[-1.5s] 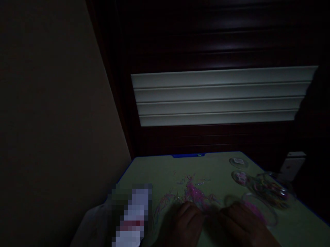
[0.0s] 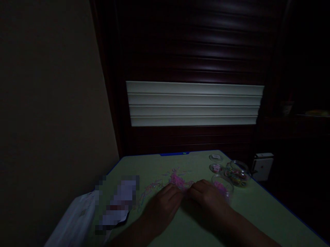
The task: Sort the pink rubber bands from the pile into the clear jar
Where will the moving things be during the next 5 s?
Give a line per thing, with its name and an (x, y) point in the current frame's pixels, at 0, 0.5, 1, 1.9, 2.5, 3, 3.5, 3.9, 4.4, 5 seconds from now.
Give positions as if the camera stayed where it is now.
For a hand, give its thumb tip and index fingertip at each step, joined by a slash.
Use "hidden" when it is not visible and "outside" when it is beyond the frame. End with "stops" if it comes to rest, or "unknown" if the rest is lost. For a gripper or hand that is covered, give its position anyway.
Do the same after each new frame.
pink rubber band: (186, 191) (193, 186) (221, 174) (219, 176) hidden hidden hidden hidden hidden hidden
left hand: (182, 200)/(184, 204) (181, 199)/(184, 203) (179, 196)/(182, 202) (179, 198)/(182, 202) (178, 197)/(181, 200) (175, 193)/(179, 196) (175, 192)/(180, 194) (176, 193)/(178, 197) (176, 193)/(179, 197) (175, 197)/(183, 197)
right hand: (192, 198)/(191, 201) (200, 189)/(197, 192) (225, 174)/(222, 180) (224, 176)/(220, 179) (206, 190)/(207, 197) (205, 194)/(206, 202) (203, 196)/(205, 205) (204, 196)/(205, 204) (202, 197)/(204, 206) (200, 199)/(196, 202)

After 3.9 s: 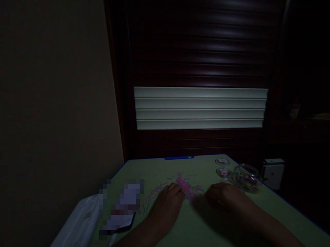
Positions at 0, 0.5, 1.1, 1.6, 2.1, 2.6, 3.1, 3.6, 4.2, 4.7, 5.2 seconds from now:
pink rubber band: hidden hidden hidden (195, 197) (195, 198) (199, 197) (216, 179) (226, 178) (225, 180) hidden hidden
left hand: (182, 197)/(184, 201) (182, 197)/(185, 201) (181, 200)/(189, 200) (182, 202)/(192, 199) (184, 203)/(192, 204) (187, 204)/(192, 207) (186, 203)/(192, 204) (186, 203)/(191, 204) (186, 204)/(191, 205) (184, 202)/(190, 205) (177, 198)/(183, 199)
right hand: (212, 199)/(213, 209) (210, 200)/(212, 210) (208, 202)/(204, 206) (202, 204)/(197, 204) (203, 204)/(200, 208) (207, 203)/(203, 207) (225, 183)/(217, 183) (237, 181)/(226, 179) (237, 183)/(224, 178) (219, 185)/(212, 186) (208, 203)/(207, 210)

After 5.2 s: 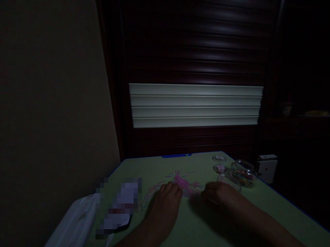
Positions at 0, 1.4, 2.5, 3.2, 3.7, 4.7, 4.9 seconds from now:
right hand: (206, 199)/(205, 206) (207, 202)/(206, 209) (205, 202)/(205, 208) (204, 201)/(205, 209) (203, 201)/(206, 210) (204, 202)/(205, 208) (202, 198)/(200, 199)

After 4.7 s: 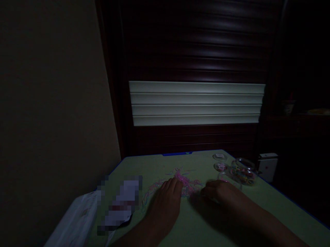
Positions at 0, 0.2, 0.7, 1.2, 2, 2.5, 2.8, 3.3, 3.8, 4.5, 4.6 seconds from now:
pink rubber band: hidden hidden (194, 196) (195, 197) (200, 190) (218, 174) (221, 175) (221, 176) (222, 177) hidden hidden
left hand: (173, 193)/(182, 189) (178, 193)/(185, 192) (186, 197)/(192, 199) stops
right hand: (204, 199)/(205, 205) (202, 196)/(200, 197) (199, 205)/(195, 202) (199, 205)/(198, 208) (208, 190)/(204, 195) (221, 172)/(219, 175) (224, 172)/(223, 177) (226, 176)/(222, 176) (225, 176)/(222, 175) (218, 178)/(215, 178) (213, 183)/(210, 185)

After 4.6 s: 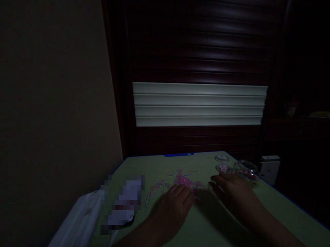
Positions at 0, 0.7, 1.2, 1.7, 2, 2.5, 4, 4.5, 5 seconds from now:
pink rubber band: hidden hidden (198, 194) (198, 194) (199, 194) (203, 191) (231, 173) hidden hidden
right hand: (215, 184)/(212, 186) (204, 201)/(202, 205) (207, 199)/(202, 204) (209, 197)/(205, 205) (210, 198)/(206, 205) (214, 193)/(207, 198) (243, 178)/(235, 178) unknown

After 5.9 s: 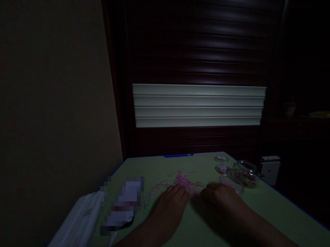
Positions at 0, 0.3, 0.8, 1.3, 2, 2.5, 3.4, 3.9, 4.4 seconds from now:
left hand: (181, 199)/(188, 203) (180, 201)/(187, 204) (182, 205)/(187, 206) (183, 205)/(186, 206) (182, 206)/(185, 206) (182, 201)/(185, 206) (192, 204)/(190, 207) stops
right hand: (205, 197)/(206, 205) (207, 196)/(208, 204) (209, 197)/(209, 204) (207, 197)/(208, 204) (207, 198)/(207, 205) (207, 198)/(207, 204) (202, 201)/(201, 206) (204, 204)/(202, 210) (207, 203)/(202, 208)

